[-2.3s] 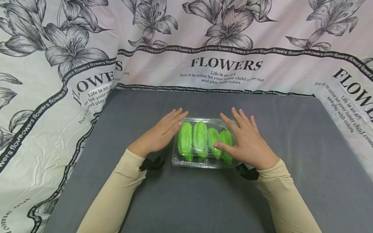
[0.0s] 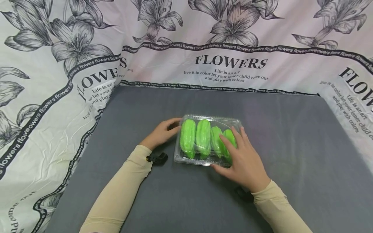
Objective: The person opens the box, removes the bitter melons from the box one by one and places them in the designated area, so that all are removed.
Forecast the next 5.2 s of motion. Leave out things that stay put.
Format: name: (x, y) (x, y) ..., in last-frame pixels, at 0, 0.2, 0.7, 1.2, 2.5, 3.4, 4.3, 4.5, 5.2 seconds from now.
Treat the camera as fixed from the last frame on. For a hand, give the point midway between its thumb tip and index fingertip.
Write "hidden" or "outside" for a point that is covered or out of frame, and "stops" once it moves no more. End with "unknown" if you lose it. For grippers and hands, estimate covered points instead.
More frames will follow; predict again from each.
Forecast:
clear plastic clamshell box: (209, 140) (209, 140) (209, 141) (210, 140) (210, 140) (209, 139) (210, 135) (210, 133) (212, 124)
right hand: (219, 150) (221, 150) (224, 151) (225, 151) (236, 154) (239, 150) (248, 119) (250, 113) (249, 100)

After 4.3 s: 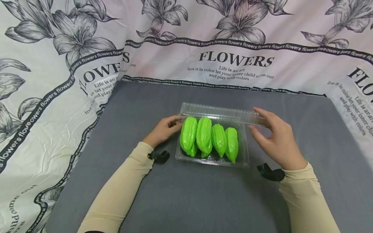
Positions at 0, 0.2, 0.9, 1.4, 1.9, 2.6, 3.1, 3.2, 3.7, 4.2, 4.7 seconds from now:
clear plastic clamshell box: (213, 134) (213, 132) (216, 123) (215, 120) (214, 119) (214, 120) (213, 123) stops
right hand: (253, 119) (255, 112) (255, 99) (251, 94) (247, 95) (244, 101) (242, 104) (242, 105) (239, 106) (240, 106) (247, 101)

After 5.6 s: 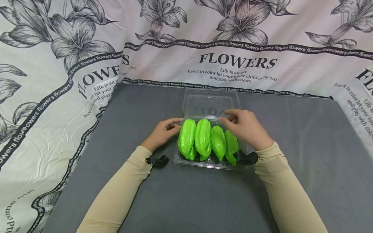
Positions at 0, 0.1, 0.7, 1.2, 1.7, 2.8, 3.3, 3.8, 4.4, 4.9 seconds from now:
green bitter melon: (203, 137) (203, 137) (203, 137) (203, 136) (203, 137) (219, 118) (241, 106) (248, 104) (252, 106) (250, 111)
right hand: (223, 116) (220, 118) (209, 124) (206, 129) (207, 134) (225, 111) (247, 99) (255, 98) (258, 101) (256, 105)

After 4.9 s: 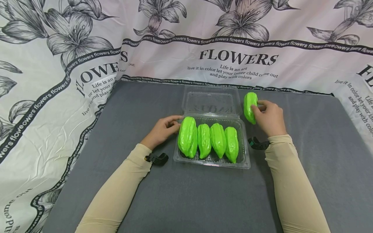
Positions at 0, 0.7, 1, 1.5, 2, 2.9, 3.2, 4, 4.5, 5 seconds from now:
right hand: (257, 103) (255, 106) (255, 106) (256, 105) (256, 106) (255, 101) (247, 102) (223, 124) (219, 131) (218, 137)

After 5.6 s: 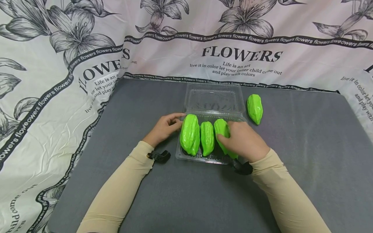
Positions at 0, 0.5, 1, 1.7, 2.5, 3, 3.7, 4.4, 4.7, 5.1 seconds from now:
green bitter melon: (222, 136) (224, 129) (233, 118) (257, 104) (272, 100) (274, 101) (273, 107) (269, 110) stops
right hand: (224, 135) (229, 132) (240, 123) (261, 103) (276, 97) (279, 99) (278, 105) (274, 108) stops

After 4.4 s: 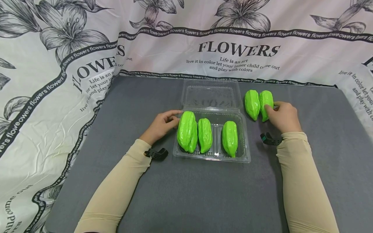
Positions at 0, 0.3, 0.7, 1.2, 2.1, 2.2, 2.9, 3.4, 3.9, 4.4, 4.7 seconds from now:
right hand: (271, 104) (271, 105) (270, 106) (271, 110) (271, 105) (270, 105) (256, 110) (243, 115) (237, 124) (230, 128) (229, 130)

